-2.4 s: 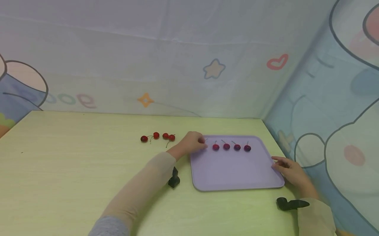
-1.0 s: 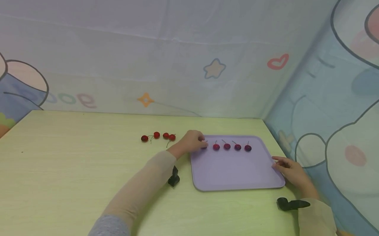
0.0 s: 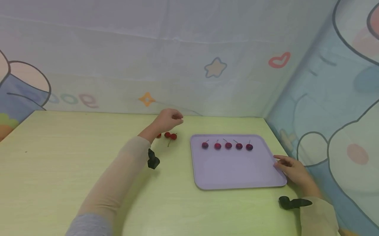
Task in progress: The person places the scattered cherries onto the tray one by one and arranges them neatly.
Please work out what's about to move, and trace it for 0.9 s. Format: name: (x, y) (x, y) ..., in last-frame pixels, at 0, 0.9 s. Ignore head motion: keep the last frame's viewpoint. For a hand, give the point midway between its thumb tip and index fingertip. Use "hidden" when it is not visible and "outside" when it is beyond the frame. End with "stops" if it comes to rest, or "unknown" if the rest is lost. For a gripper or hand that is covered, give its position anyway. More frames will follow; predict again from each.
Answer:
left hand: (182, 120) (170, 131)

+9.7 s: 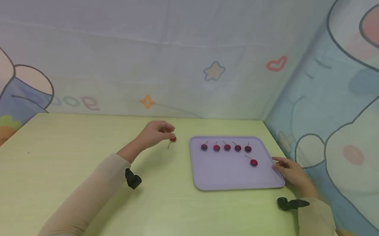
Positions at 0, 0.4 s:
left hand: (174, 131) (157, 130)

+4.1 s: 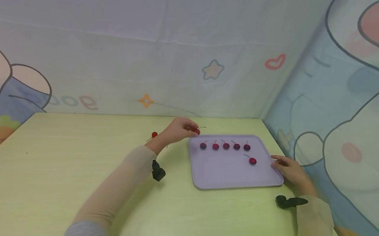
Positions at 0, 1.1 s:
red cherry: (197, 132) (234, 144)
left hand: (196, 131) (232, 143)

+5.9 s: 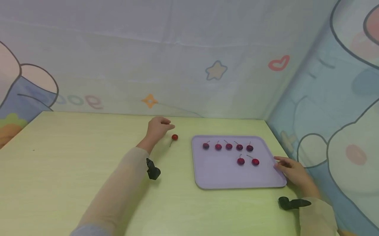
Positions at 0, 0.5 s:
left hand: (172, 124) (162, 129)

